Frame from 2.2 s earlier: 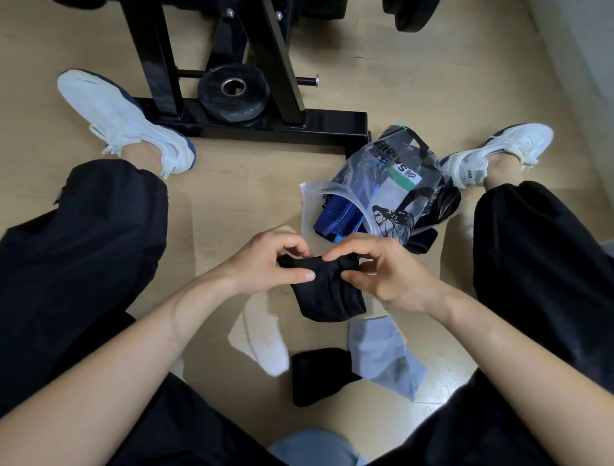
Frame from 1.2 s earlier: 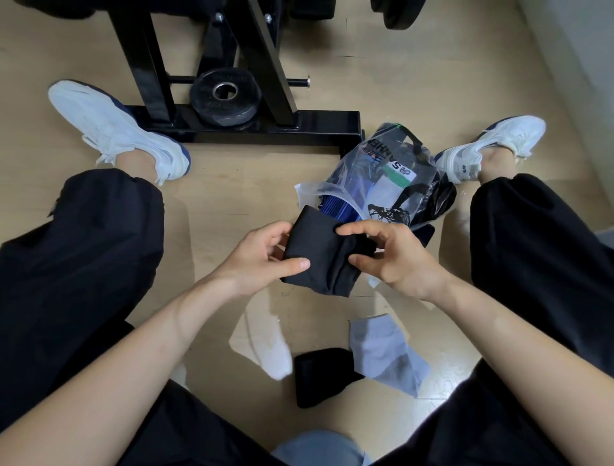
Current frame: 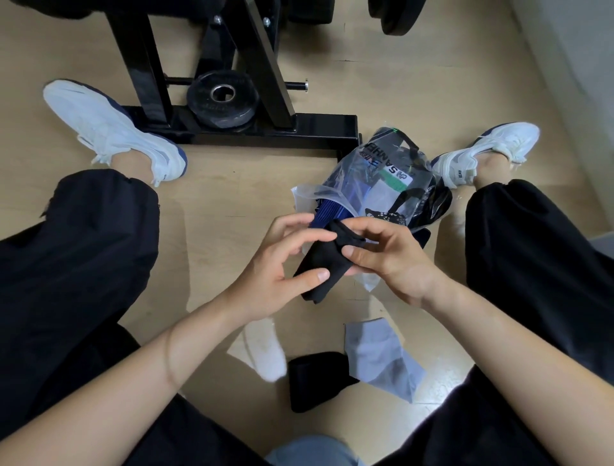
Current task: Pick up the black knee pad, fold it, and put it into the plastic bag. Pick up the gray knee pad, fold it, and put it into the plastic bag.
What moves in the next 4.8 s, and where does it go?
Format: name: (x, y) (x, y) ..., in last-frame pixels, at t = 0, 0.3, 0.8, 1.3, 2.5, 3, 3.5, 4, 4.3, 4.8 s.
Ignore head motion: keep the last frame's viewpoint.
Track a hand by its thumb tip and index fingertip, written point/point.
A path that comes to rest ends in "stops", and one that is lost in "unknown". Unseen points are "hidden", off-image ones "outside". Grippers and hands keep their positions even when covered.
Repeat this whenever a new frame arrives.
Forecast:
black knee pad: (328, 259) (318, 264) (312, 252) (359, 208) (344, 221) stops
gray knee pad: (381, 358) (381, 358) (381, 358) (381, 358) (381, 358) (390, 365) (366, 320) (298, 286) (286, 262) (315, 257)
black wrist guard strap: (319, 380) (319, 380) (319, 380) (319, 380) (319, 380) (319, 380) (326, 386) (307, 346) (273, 321) (262, 315)
clear printed plastic bag: (376, 190) (376, 190) (366, 192) (365, 187) (363, 194) (367, 190) stops
left hand: (323, 270)/(330, 239) (322, 280)/(327, 242) (314, 266)/(318, 232) (365, 229)/(363, 193) (329, 274)/(325, 272) (379, 345)/(395, 325) (353, 324)/(351, 321) (284, 258)/(284, 258) (257, 231)/(253, 233) (295, 248)/(293, 249)
right hand: (346, 252)/(338, 230) (345, 245)/(343, 225) (373, 218)/(353, 191) (379, 206)/(362, 171) (376, 240)/(360, 215) (389, 239)/(380, 219) (372, 278)/(361, 264) (342, 303)/(340, 296) (353, 288)/(360, 289) (344, 265)/(342, 256)

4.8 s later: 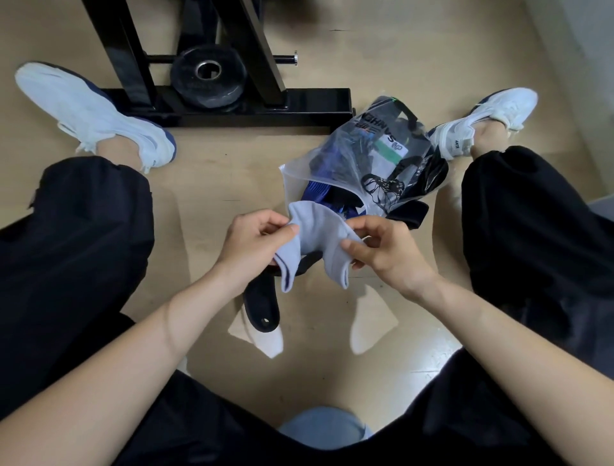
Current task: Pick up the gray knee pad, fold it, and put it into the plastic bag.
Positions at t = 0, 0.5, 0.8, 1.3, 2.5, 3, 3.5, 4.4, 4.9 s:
gray knee pad: (315, 235) (322, 248) (335, 251) (351, 254) (322, 265) (339, 251) (341, 263) (333, 258) (301, 234)
black wrist guard strap: (264, 296) (270, 307) (270, 300) (272, 300) (251, 265) stops
left hand: (293, 227)/(291, 229) (312, 235)/(323, 240) (301, 237)/(310, 241) (288, 277)/(285, 277) (319, 235)/(315, 237) (321, 242)/(318, 229) (329, 262)/(333, 244) (336, 274)/(344, 242) (305, 253)/(310, 217)
right hand: (344, 242)/(341, 233) (319, 257)/(322, 240) (352, 254)/(350, 247) (374, 244)/(370, 237) (355, 260)/(342, 244) (367, 252)/(357, 232) (357, 256)/(352, 236) (365, 239)/(361, 229) (358, 205)/(342, 194)

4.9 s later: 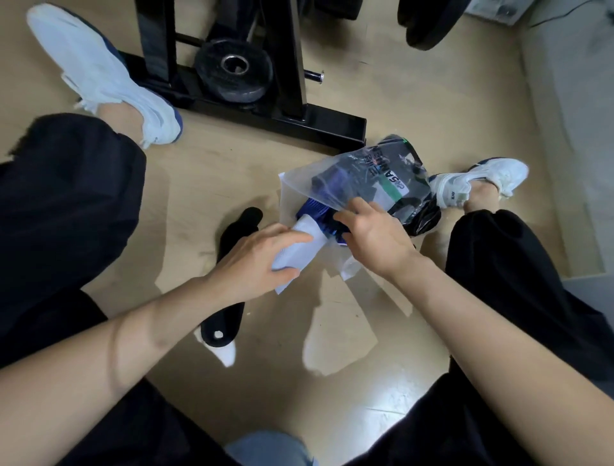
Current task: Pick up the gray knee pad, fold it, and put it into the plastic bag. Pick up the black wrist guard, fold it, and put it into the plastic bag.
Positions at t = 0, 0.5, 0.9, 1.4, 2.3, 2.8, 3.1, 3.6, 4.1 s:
gray knee pad: (299, 250) (329, 218) (340, 226) (348, 214) (339, 209) (331, 217) stops
black wrist guard strap: (230, 274) (230, 274) (230, 274) (230, 274) (230, 274) (230, 274) (247, 287) (272, 305) (319, 326)
clear printed plastic bag: (360, 195) (373, 188) (372, 191) (367, 194) stops
left hand: (296, 268)/(308, 234) (319, 245)/(332, 208) (323, 244)/(344, 219) (317, 236)/(343, 210) (360, 225)/(355, 208) (268, 242)/(268, 236) (251, 259)/(229, 239) (263, 263)/(252, 268) (300, 305)/(304, 301)
right hand: (356, 232)/(343, 218) (371, 229)/(361, 186) (369, 237)/(362, 192) (373, 226)/(371, 188) (376, 233)/(366, 194) (350, 252)/(339, 223) (355, 245)/(349, 221) (323, 300)/(314, 279) (316, 304)/(319, 288)

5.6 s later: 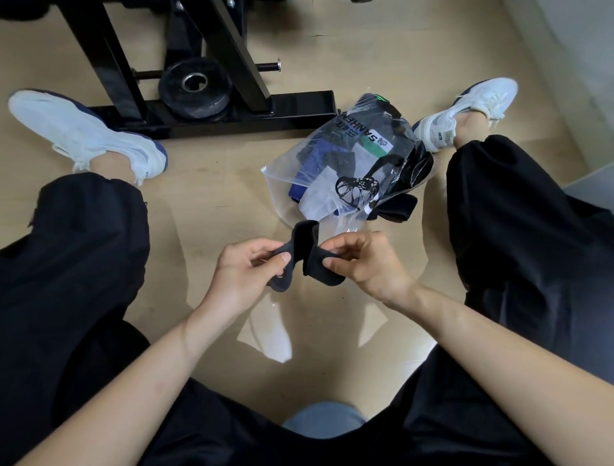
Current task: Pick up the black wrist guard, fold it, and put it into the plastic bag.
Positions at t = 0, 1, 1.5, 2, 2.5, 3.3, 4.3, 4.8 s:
black wrist guard strap: (307, 255) (304, 246) (308, 278) (298, 277) (314, 266) (306, 246) (279, 245) (254, 221)
left hand: (280, 259)/(285, 252) (291, 258)/(286, 252) (279, 257)/(279, 248) (268, 244)/(264, 234) (301, 263)/(296, 257) (299, 253)/(298, 229) (284, 241)/(276, 224) (255, 221)/(248, 193)
right hand: (328, 262)/(323, 254) (307, 281)/(300, 250) (324, 272)/(313, 254) (327, 282)/(309, 260) (319, 271)/(315, 237) (329, 252)/(323, 221) (322, 237)/(322, 223) (337, 197)/(312, 187)

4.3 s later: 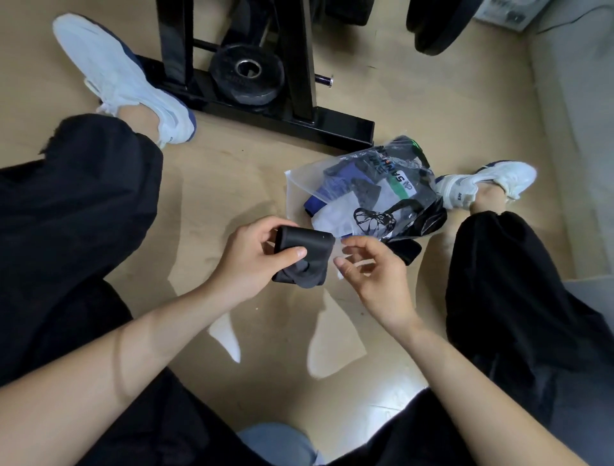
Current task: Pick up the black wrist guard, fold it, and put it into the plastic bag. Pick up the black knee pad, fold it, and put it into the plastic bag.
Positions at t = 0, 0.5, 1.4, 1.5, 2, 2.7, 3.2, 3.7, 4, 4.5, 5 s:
black wrist guard strap: (303, 257) (284, 226) (347, 213) (348, 217) (353, 215) (356, 208) (347, 216) (347, 216) (355, 219) (404, 220) hidden
clear printed plastic bag: (365, 194) (367, 194) (371, 189) (371, 189) (370, 190) (370, 191) (370, 191) (371, 197) (375, 200) (376, 200) (364, 195)
left hand: (302, 253)/(300, 234) (278, 223)/(281, 194) (340, 219)/(339, 200) (340, 226)/(340, 206) (344, 223)/(348, 216) (372, 225)/(368, 199) (319, 216)/(322, 208) (308, 182)/(296, 177) (296, 182)/(295, 181) (278, 153)/(286, 153) (247, 106)/(261, 108)
right hand: (338, 260)/(342, 247) (357, 224)/(336, 206) (369, 216)/(363, 175) (370, 216)/(364, 177) (377, 222)/(373, 184) (379, 228)/(372, 191) (369, 230)/(368, 210) (341, 265)/(339, 271) (348, 273)/(355, 271) (435, 253)/(443, 248) (470, 204)/(473, 199)

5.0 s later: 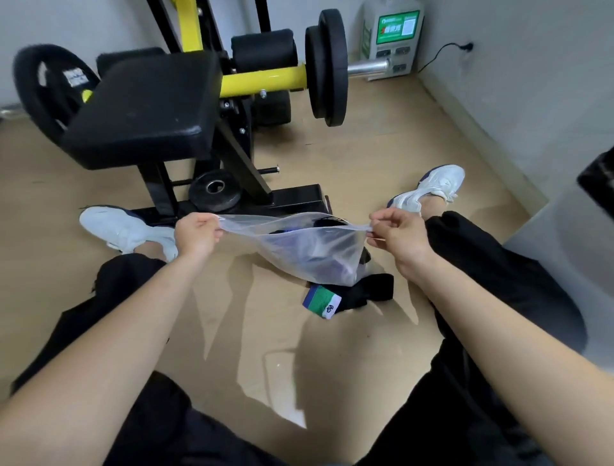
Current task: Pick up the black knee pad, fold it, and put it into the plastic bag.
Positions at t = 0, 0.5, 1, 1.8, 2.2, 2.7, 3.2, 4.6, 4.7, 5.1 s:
clear printed plastic bag: (307, 246) (269, 286) (278, 296) (273, 264) (271, 265) (271, 271) (268, 277) stops
black knee pad: (363, 291) (363, 291) (363, 291) (338, 285) (336, 299) (346, 297) (340, 297) (330, 324) (315, 333) (318, 343)
green, blue and white wristband: (321, 302) (321, 302) (321, 302) (321, 302) (300, 312) (340, 346) (345, 361) (345, 361) (345, 361) hidden
left hand: (211, 222)/(220, 220) (189, 288)/(196, 283) (306, 312)/(294, 274) (268, 260)/(279, 243) (271, 257)/(277, 240) (301, 280)/(300, 256) (309, 310)/(309, 283) (310, 334)/(315, 327) stops
right hand: (374, 224)/(372, 221) (326, 287)/(323, 279) (351, 302)/(350, 279) (340, 335)/(334, 309) (320, 330)/(310, 303) (334, 331)/(331, 306) (341, 312)/(334, 299) (383, 291)/(386, 273) (360, 303)/(360, 276) (335, 343)/(329, 339)

